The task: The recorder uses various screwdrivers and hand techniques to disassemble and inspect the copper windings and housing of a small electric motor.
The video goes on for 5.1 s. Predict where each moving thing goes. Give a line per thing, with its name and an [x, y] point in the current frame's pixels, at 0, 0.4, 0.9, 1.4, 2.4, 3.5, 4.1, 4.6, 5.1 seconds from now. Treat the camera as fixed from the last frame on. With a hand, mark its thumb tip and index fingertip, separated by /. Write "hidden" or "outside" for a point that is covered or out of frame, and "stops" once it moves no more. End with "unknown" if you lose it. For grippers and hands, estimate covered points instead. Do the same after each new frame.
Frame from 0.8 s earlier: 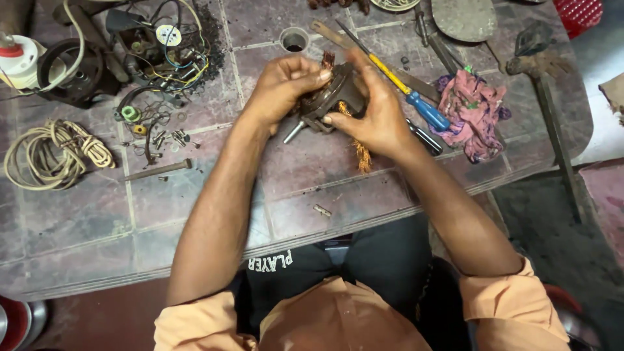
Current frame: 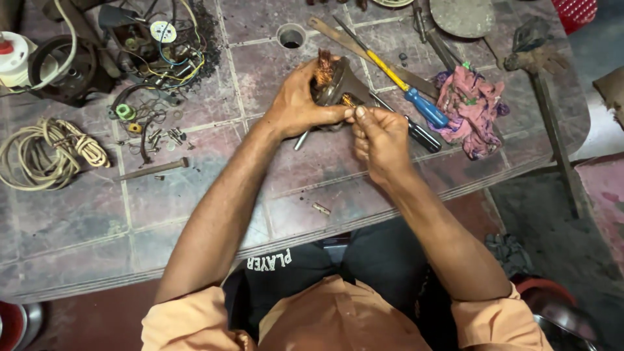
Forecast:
small electric motor with copper windings: [331, 86] [335, 87] [334, 82] [334, 82] [340, 109] [353, 101] [330, 96] [339, 103] [344, 93]
left hand: [347, 115]/[336, 59] [345, 118]/[340, 72] [341, 107]/[325, 44] [343, 110]/[341, 69] [305, 84]/[295, 59] [349, 116]/[360, 77] [314, 113]/[334, 64] [328, 114]/[349, 70] [338, 95]/[349, 46]
right hand: [361, 110]/[351, 121] [357, 107]/[349, 119] [362, 114]/[352, 118] [358, 107]/[353, 114] [403, 56]/[406, 46] [356, 106]/[366, 118] [381, 115]/[377, 112] [356, 115]/[347, 111] [347, 94]/[340, 117]

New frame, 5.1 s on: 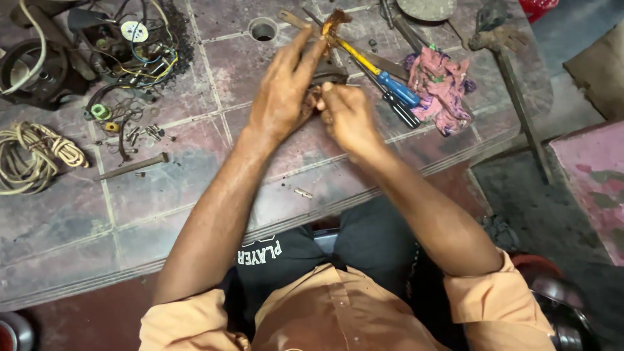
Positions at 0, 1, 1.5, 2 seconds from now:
small electric motor with copper windings: [324, 84] [311, 103] [318, 106] [319, 107]
left hand: [318, 86]/[324, 36] [294, 112]/[301, 41] [319, 157]/[317, 61] [332, 137]/[322, 65]
right hand: [327, 85]/[321, 108] [343, 104]/[334, 70] [347, 108]/[349, 97] [337, 116]/[337, 105]

